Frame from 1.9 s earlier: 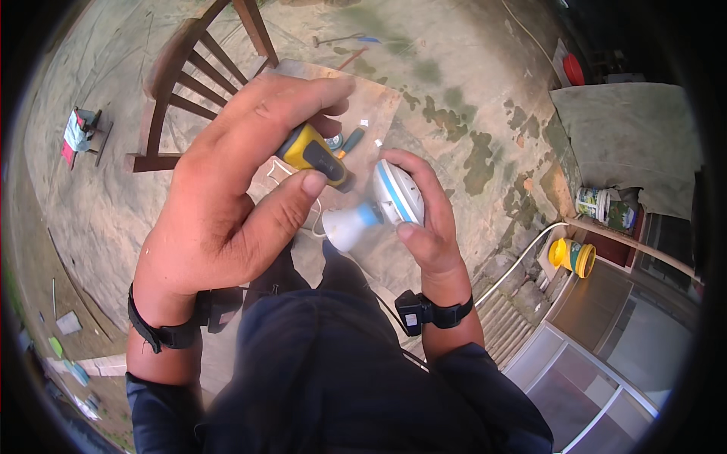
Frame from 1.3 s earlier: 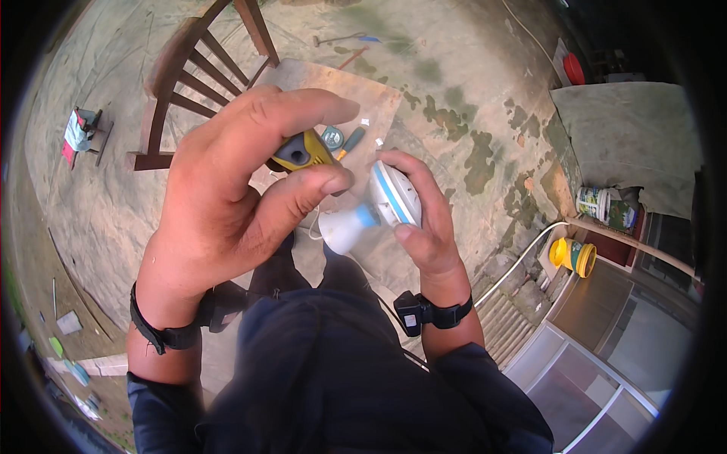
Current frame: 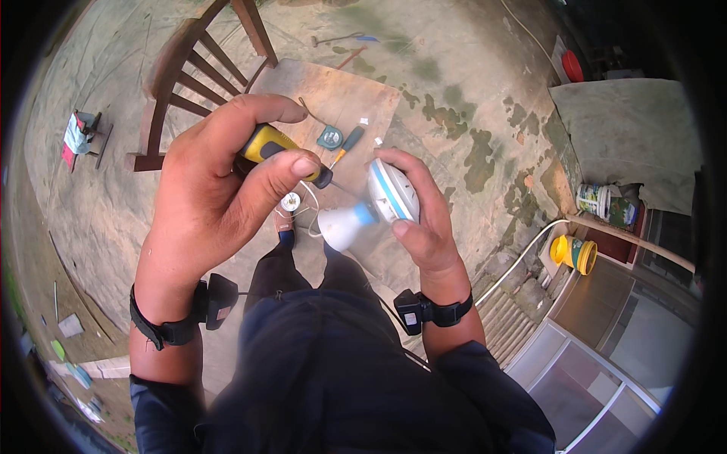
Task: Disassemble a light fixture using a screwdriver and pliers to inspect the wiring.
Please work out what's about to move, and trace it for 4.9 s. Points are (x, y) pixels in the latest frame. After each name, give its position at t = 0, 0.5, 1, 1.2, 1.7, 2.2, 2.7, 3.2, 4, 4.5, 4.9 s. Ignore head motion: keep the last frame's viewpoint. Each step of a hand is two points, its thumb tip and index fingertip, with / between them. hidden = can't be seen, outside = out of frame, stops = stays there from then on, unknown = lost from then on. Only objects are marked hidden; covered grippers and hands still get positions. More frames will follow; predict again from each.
yellow and black screwdriver: (284, 152) (292, 158) (251, 136) (218, 156) hidden hidden hidden hidden (288, 207) (284, 206) (295, 203)
round white housing with blue stripe: (394, 192) (392, 191) (398, 188) (399, 190) (383, 198) (378, 204) (374, 204) (361, 205) (376, 196) (382, 200) (389, 195)
white cone cover with blue collar: (343, 225) (343, 223) (349, 218) (353, 217) (336, 224) (328, 224) (324, 206) (324, 205) (323, 204) (322, 204) (336, 202)
white electrical wire: (314, 202) (313, 202) (310, 186) (309, 181) (287, 167) (283, 169) (283, 162) (282, 155) (280, 152) (296, 149) (297, 152)
left hand: (291, 172)/(296, 110) (306, 174)/(303, 100) (266, 139)/(256, 97) (234, 168)/(247, 152) (338, 242)/(336, 210) (329, 241)/(328, 212) (326, 237)/(308, 170) (352, 242)/(351, 171) (316, 228)/(319, 182) (316, 231)/(321, 186) (327, 232)/(330, 184)
right hand: (401, 225)/(380, 153) (397, 225)/(379, 152) (399, 216)/(386, 152) (402, 213)/(390, 157) (380, 226)/(376, 164) (382, 225)/(374, 167) (371, 241)/(375, 165) (361, 243)/(366, 167) (379, 231)/(382, 159) (379, 237)/(384, 163) (401, 210)/(382, 156)

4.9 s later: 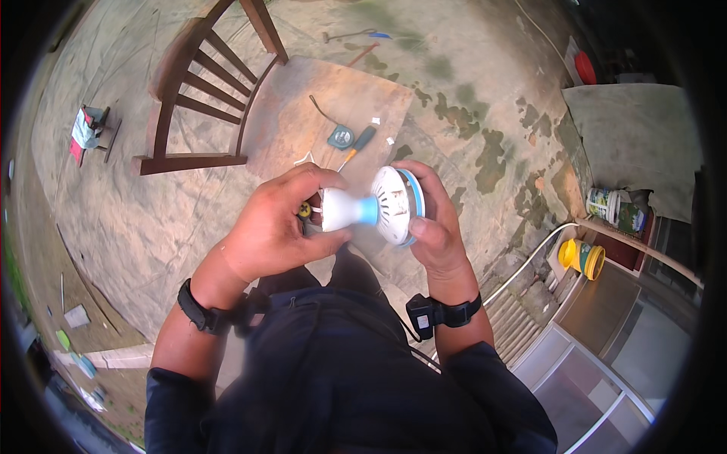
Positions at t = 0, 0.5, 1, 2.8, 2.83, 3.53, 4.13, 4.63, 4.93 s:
yellow and black screwdriver: (304, 210) hidden hidden hidden hidden hidden (329, 228) (329, 221) (328, 217)
round white housing with blue stripe: (400, 204) (402, 201) (406, 201) (414, 199) (413, 198) (423, 199) stops
white cone cover with blue collar: (346, 210) (359, 215) (370, 216) (390, 201) (390, 200) (394, 211) (405, 223) (396, 215) (394, 209)
white electrical wire: (307, 158) (303, 165) (303, 171) hidden hidden (379, 210) (383, 216) (372, 200) (380, 204)
small metal nut: hidden hidden hidden (385, 199) (385, 199) (385, 210) (400, 226) (392, 213) (385, 207)
left hand: (337, 239)/(341, 192) (362, 236)/(369, 192) (373, 247)/(377, 188) (361, 213)/(365, 198) (366, 216)/(371, 202) (359, 224)/(362, 221) (367, 228)/(357, 231) (358, 220)/(361, 216) (350, 215)/(357, 211)
right hand: (412, 222)/(394, 163) (436, 188)/(390, 160) (439, 184)/(383, 165) (444, 180)/(390, 167) (446, 180)/(390, 165) (457, 190)/(406, 160) (463, 194)/(404, 165) (461, 191)/(408, 159) (459, 189)/(410, 159)

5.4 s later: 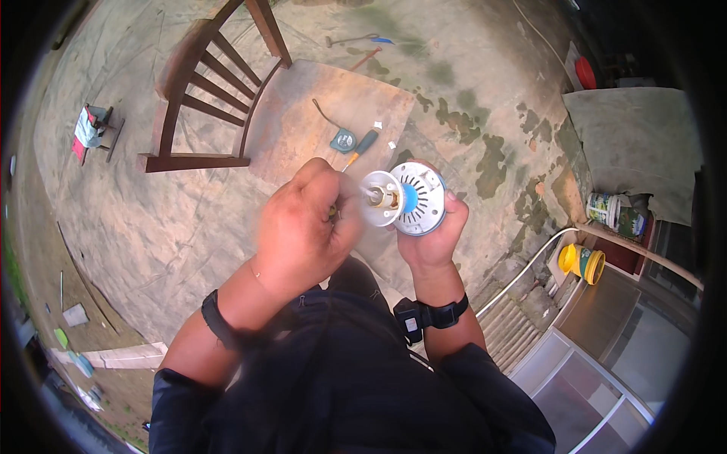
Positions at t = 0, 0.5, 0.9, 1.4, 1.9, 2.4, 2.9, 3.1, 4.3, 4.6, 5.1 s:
yellow and black screwdriver: (332, 212) (326, 210) (300, 184) (231, 163) (243, 197) (254, 225) hidden hidden hidden hidden hidden
round white housing with blue stripe: (417, 199) (425, 196) (428, 194) (455, 191) (458, 192) (461, 194) (438, 199) (430, 201) (414, 202) stops
white cone cover with blue collar: (384, 199) (384, 193) (387, 187) (429, 179) (440, 191) (444, 193) (414, 211) (411, 217) (395, 217) (390, 214) (389, 216)
white electrical wire: (366, 192) (354, 178) (350, 173) (337, 154) (345, 178) (354, 169) (316, 184) (317, 185) hidden hidden hidden
small metal nut: (376, 196) (372, 190) (337, 172) (265, 146) (282, 172) hidden hidden hidden hidden hidden hidden
left hand: (349, 207)/(345, 198) (357, 202)/(354, 197) (332, 178)/(323, 182) (256, 143)/(255, 152) (270, 170)/(269, 180) (271, 169)/(274, 175) (393, 237)/(404, 201) (390, 235)/(402, 203) (377, 233)/(384, 204) (374, 229)/(387, 203) (372, 232)/(377, 205)
right hand: (455, 190)/(412, 161) (454, 193)/(421, 161) (455, 191)/(424, 160) (485, 191)/(458, 162) (486, 189)/(455, 158) (491, 192)/(461, 160) (470, 195)/(428, 162) (464, 193)/(420, 165) (445, 180)/(396, 168) (439, 180)/(398, 166) (436, 183)/(398, 167)

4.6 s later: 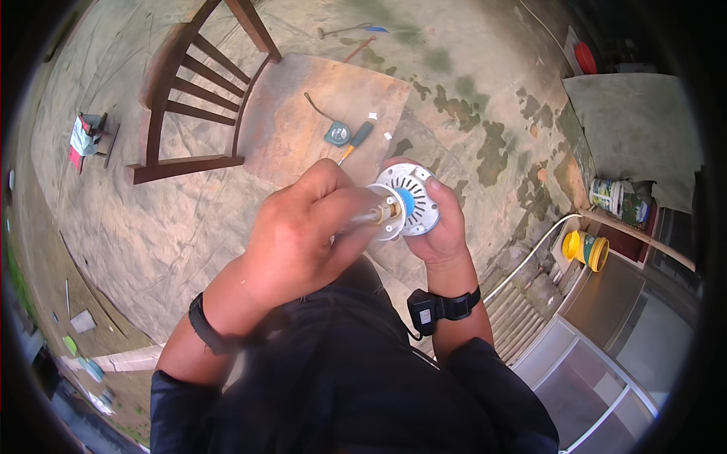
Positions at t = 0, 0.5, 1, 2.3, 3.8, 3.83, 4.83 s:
white cone cover with blue collar: (384, 212) (383, 214) (387, 216) (384, 221) (371, 221) stops
left hand: (364, 231)/(376, 204) (363, 234)/(366, 207) (360, 236)/(373, 208) (362, 253)/(369, 213) (379, 252)/(355, 197) (379, 252)/(356, 197) (358, 252)/(376, 192)
right hand: (434, 175)/(391, 161) (431, 178)/(391, 162) (436, 179)/(390, 165) (432, 183)/(392, 164) (425, 180)/(382, 164) (425, 180)/(382, 164) (425, 176)/(376, 171)

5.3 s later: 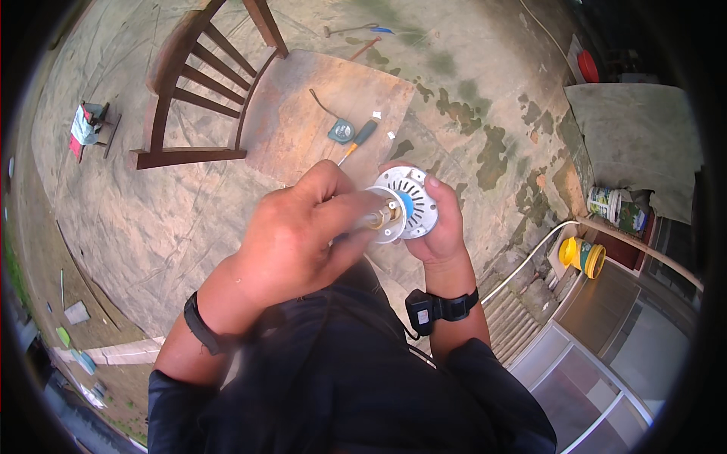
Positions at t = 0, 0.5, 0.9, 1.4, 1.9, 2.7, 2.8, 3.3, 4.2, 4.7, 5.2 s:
round white housing with blue stripe: (410, 202) (408, 204) (411, 202) (411, 200) (409, 201) (406, 192) (405, 191) (412, 195) (408, 188) (449, 174) (462, 172)
white cone cover with blue collar: (384, 215) (376, 216) (370, 214) (367, 212) (359, 214) (361, 209) (362, 212) (362, 219) (362, 201) (302, 205) (287, 198)
white electrical wire: hidden hidden hidden (325, 221) hidden hidden hidden (293, 192) (353, 188) (377, 187) (375, 180)
left hand: (359, 235)/(376, 201) (359, 238)/(362, 209) (355, 236)/(348, 208) (345, 233)/(333, 206) (339, 226)/(329, 217) (366, 247)/(349, 175) (366, 244)/(355, 184) (369, 243)/(350, 204) (361, 219)/(346, 192) (310, 221)/(302, 198) (298, 216)/(292, 187)
right hand: (433, 176)/(387, 166) (432, 178)/(391, 164) (433, 183)/(396, 165) (429, 188)/(404, 158) (428, 200)/(409, 155) (426, 183)/(402, 150) (417, 184)/(400, 148) (412, 191)/(402, 157) (416, 173)/(408, 147) (459, 159)/(447, 136) (477, 156)/(459, 138)

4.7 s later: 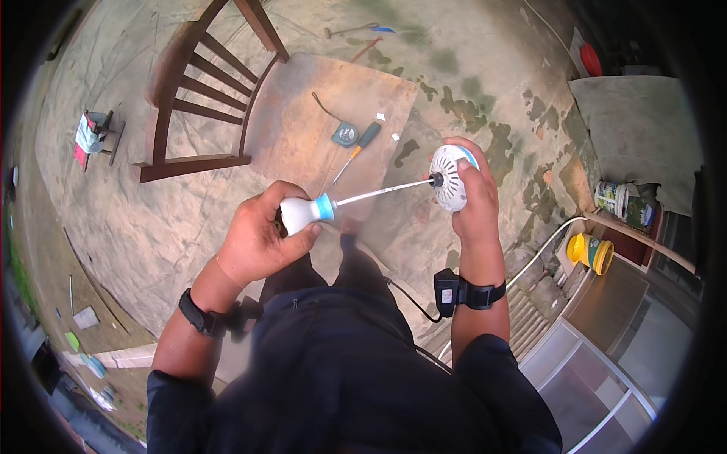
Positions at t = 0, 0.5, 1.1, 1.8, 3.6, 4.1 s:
round white housing with blue stripe: (452, 177) (465, 175) (489, 177) (480, 179) (411, 209) (401, 223)
white cone cover with blue collar: (304, 212) (290, 206) (278, 197) (280, 189) (329, 184) (329, 184)
white electrical wire: (381, 192) (378, 185) (381, 176) (378, 170) (364, 208) (301, 203)
left hand: (313, 229)/(304, 206) (302, 223)/(295, 194) (292, 216)/(285, 182) (291, 213)/(287, 175) (326, 223)/(326, 190) (375, 246)/(375, 226)
right hand: (462, 162)/(449, 138) (480, 158)/(462, 139) (517, 161)/(489, 135) (511, 161)/(479, 138) (438, 181)/(402, 164) (436, 190)/(387, 180)

